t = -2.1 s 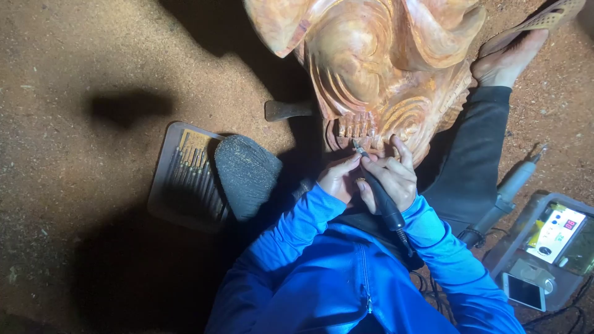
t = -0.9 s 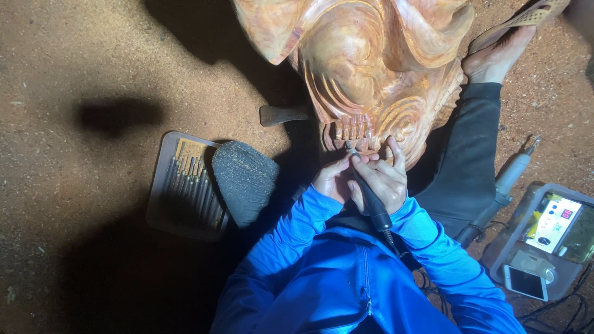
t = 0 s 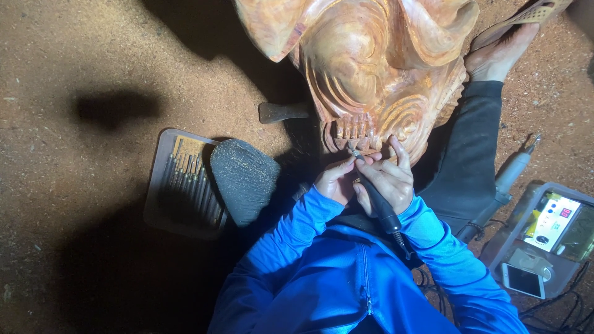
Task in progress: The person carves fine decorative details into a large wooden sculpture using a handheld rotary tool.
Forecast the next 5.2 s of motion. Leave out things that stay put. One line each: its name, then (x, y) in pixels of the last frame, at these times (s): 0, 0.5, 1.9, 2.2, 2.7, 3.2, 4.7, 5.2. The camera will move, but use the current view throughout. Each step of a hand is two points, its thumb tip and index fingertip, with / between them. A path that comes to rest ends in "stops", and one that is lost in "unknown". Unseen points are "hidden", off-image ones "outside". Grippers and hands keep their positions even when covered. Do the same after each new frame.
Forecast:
black handheld rotary carving tool: (378, 197) (377, 197) (401, 198) (396, 198) (397, 202) (400, 197) (389, 193) (387, 192)
left hand: (358, 154)/(369, 152) (352, 153)/(368, 150) (370, 161)/(377, 160) (365, 161)/(373, 166) (363, 167)/(370, 168) (366, 160)/(378, 157) (363, 150)/(376, 146) (357, 150)/(370, 146)
right hand: (356, 185)/(356, 162) (354, 185)/(353, 163) (378, 196)/(372, 168) (372, 193)/(367, 167) (371, 198)/(364, 174) (372, 195)/(366, 170) (366, 182)/(364, 157) (361, 184)/(359, 158)

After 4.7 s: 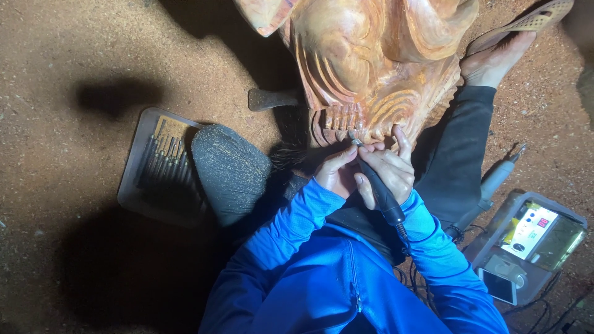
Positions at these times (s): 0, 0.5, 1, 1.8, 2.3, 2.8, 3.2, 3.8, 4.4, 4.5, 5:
black handheld rotary carving tool: (381, 187) (378, 187) (376, 190) (383, 191) (380, 190) (386, 190) (390, 190) (402, 184) (419, 193) (415, 194) (403, 190)
left hand: (357, 142)/(370, 140) (351, 142)/(365, 140) (346, 147)/(364, 146) (354, 147)/(372, 144) (354, 147)/(373, 145) (357, 147)/(376, 144) (359, 153)/(377, 147) (361, 156)/(375, 150) (387, 159)/(393, 161) (383, 156)/(389, 155) (371, 149)/(382, 147)
right hand: (357, 175)/(358, 150) (352, 176)/(353, 151) (352, 181)/(351, 155) (358, 181)/(356, 158) (356, 179)/(355, 156) (361, 181)/(357, 156) (364, 182)/(359, 158) (377, 180)/(369, 157) (394, 193)/(387, 162) (384, 184)/(383, 159) (370, 177)/(368, 157)

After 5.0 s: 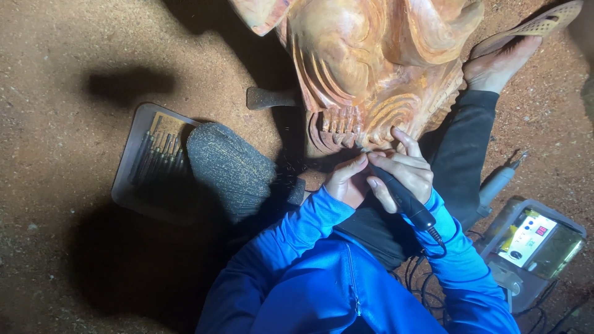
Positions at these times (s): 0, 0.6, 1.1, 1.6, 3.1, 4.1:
black handheld rotary carving tool: (401, 193) (415, 193) (421, 186) (422, 223) (426, 196) (418, 202)
left hand: (370, 151)/(381, 149) (376, 154)/(386, 155) (381, 151)/(391, 148) (383, 186)/(389, 186) (389, 158)/(398, 154) (382, 160)/(397, 154)
right hand: (368, 179)/(366, 159) (382, 182)/(375, 161) (389, 176)/(382, 154) (400, 225)/(402, 192) (405, 193)/(396, 170) (391, 197)/(384, 175)

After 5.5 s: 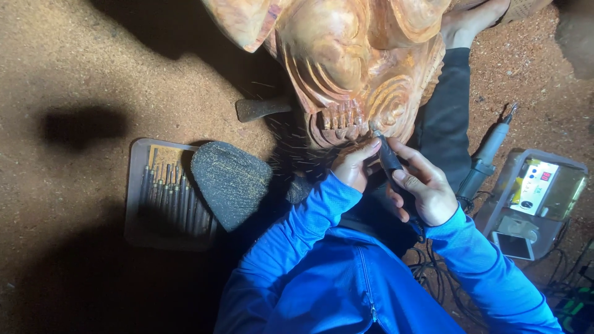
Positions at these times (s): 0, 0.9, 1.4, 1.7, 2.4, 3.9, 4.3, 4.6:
black handheld rotary carving tool: (395, 176) (394, 170) (394, 170) (391, 170) (392, 172) (393, 158) (384, 152) (383, 150)
left hand: (384, 137)/(383, 138) (383, 135)/(384, 138) (383, 136)/(383, 138) (378, 137)/(381, 137) (378, 137)/(383, 139) (384, 119)/(384, 127) (376, 118)/(373, 128) (376, 118)/(371, 127)
right hand: (397, 173)/(392, 142) (397, 169)/(391, 137) (394, 169)/(389, 137) (390, 168)/(386, 136) (390, 173)/(384, 141) (395, 163)/(393, 124) (385, 153)/(383, 118) (383, 152)/(381, 117)

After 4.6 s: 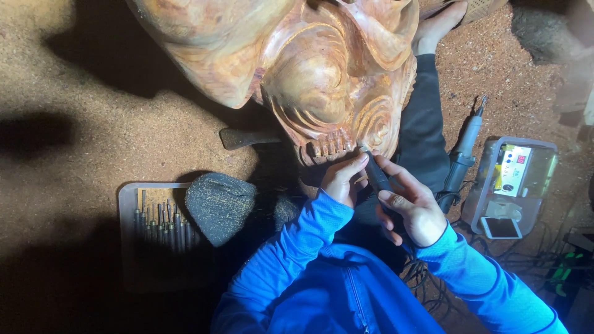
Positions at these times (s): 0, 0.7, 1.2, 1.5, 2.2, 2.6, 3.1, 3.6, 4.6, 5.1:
black handheld rotary carving tool: (382, 186) (387, 189) (389, 190) (394, 196) (397, 196) (397, 205) (400, 199) (400, 198) (394, 198) (399, 197)
left hand: (371, 153)/(367, 160) (372, 158)/(374, 157) (370, 162)/(372, 160) (376, 168)/(377, 162) (388, 169)/(386, 162) (387, 180)/(390, 169) (385, 170)/(392, 161) (378, 170)/(382, 162) (371, 171)/(381, 165) (374, 174)/(383, 163)
right hand: (384, 194)/(377, 157) (392, 199)/(380, 164) (397, 204)/(383, 169) (399, 207)/(384, 171) (402, 206)/(390, 175) (396, 217)/(392, 186) (400, 209)/(389, 177) (405, 210)/(386, 177) (403, 213)/(382, 180) (399, 207)/(381, 175)

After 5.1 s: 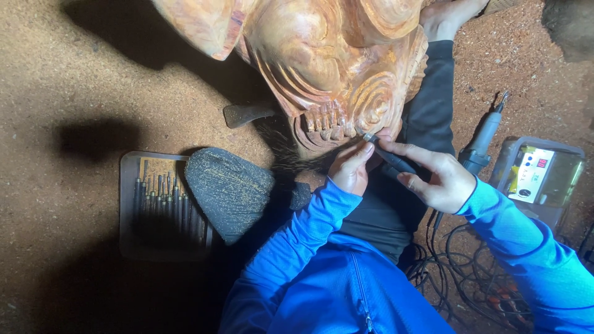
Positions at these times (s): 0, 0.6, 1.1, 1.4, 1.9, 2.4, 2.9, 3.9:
black handheld rotary carving tool: (399, 164) (401, 162) (401, 166) (400, 166) (401, 177) (388, 173) (389, 175) (377, 184)
left hand: (374, 140)/(384, 130) (376, 139)/(383, 127) (376, 144)/(387, 131) (374, 143)/(385, 131) (384, 153)/(395, 146) (369, 150)/(379, 140) (368, 149)/(378, 141) (364, 161)/(373, 158)
right hand: (399, 175)/(381, 141) (413, 179)/(388, 143) (413, 181)/(389, 149) (409, 182)/(389, 148) (403, 195)/(392, 161) (388, 185)/(387, 161) (391, 187)/(389, 161) (374, 196)/(379, 173)

